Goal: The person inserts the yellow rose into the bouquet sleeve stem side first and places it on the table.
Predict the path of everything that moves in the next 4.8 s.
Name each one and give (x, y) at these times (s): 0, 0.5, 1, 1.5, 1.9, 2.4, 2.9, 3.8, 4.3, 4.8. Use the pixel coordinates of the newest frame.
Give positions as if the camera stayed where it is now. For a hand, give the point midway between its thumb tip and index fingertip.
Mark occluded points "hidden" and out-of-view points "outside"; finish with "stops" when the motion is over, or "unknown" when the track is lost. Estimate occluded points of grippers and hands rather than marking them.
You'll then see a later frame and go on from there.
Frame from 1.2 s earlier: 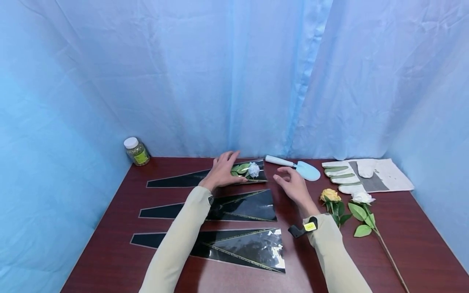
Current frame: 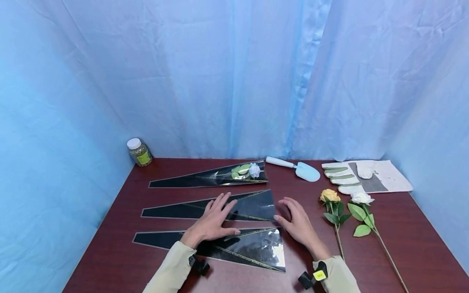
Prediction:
black bouquet sleeve: (236, 207) (236, 207) (221, 204) stops
right hand: (280, 208) (279, 209) (276, 204) (272, 195) (278, 185) (280, 183) (279, 181) (269, 185) (268, 189) (263, 192)

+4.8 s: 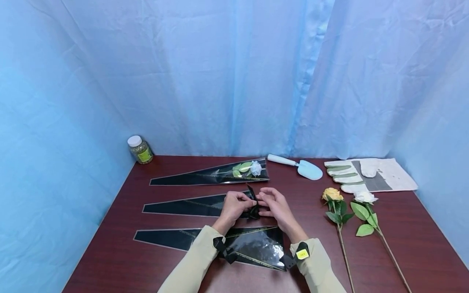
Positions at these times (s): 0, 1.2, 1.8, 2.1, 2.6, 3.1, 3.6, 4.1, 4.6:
left hand: (258, 201) (259, 202) (256, 196) (255, 197) (262, 198) (262, 197) (263, 197) (270, 200) (269, 199)
right hand: (264, 190) (262, 186) (268, 191) (269, 192) (269, 192) (271, 194) (272, 193) (274, 194) (276, 196)

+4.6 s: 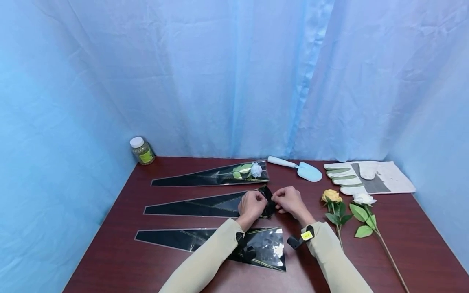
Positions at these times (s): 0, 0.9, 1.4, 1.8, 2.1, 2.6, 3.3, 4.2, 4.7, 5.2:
right hand: (276, 197) (275, 196) (276, 197) (276, 196) (276, 195) (287, 193) (336, 206) (346, 238) (342, 242) (343, 243)

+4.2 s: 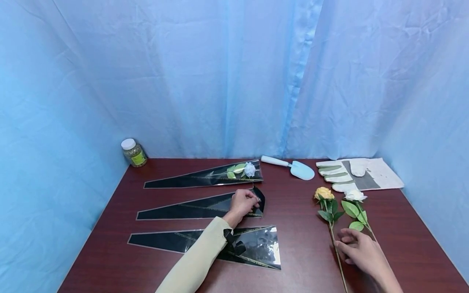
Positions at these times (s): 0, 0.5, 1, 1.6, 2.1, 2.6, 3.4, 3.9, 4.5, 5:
yellow rose: (331, 220) (331, 219) (331, 219) (326, 214) (329, 201) (341, 196) (346, 196) (344, 195) (342, 193) (329, 186)
right hand: (338, 234) (335, 238) (335, 239) (329, 230) (326, 215) (331, 206) (331, 197) (328, 196) (326, 193) (315, 187)

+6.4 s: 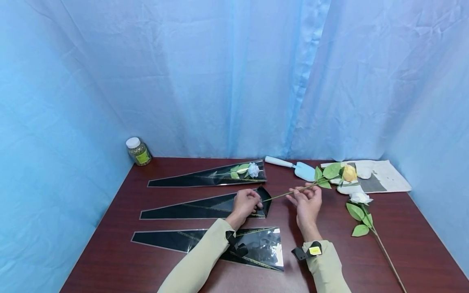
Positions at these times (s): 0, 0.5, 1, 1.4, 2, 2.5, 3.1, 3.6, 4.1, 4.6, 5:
yellow rose: (313, 185) (307, 186) (301, 187) (294, 190) (294, 191) (285, 191) (285, 191) (280, 192) (276, 193) stops
right hand: (303, 186) (299, 186) (295, 186) (288, 188) (292, 187) (284, 188) (291, 185) (284, 188) (282, 189) (290, 186) (289, 188)

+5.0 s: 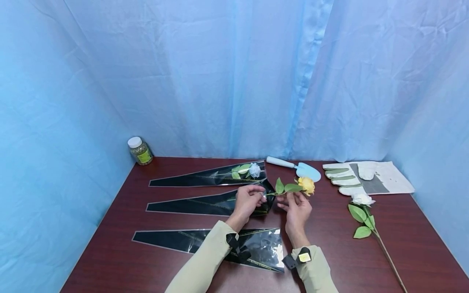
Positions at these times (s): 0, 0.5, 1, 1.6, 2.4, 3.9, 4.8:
left hand: (267, 192) (268, 192) (268, 191) (270, 191) (270, 189) (266, 179) (265, 197)

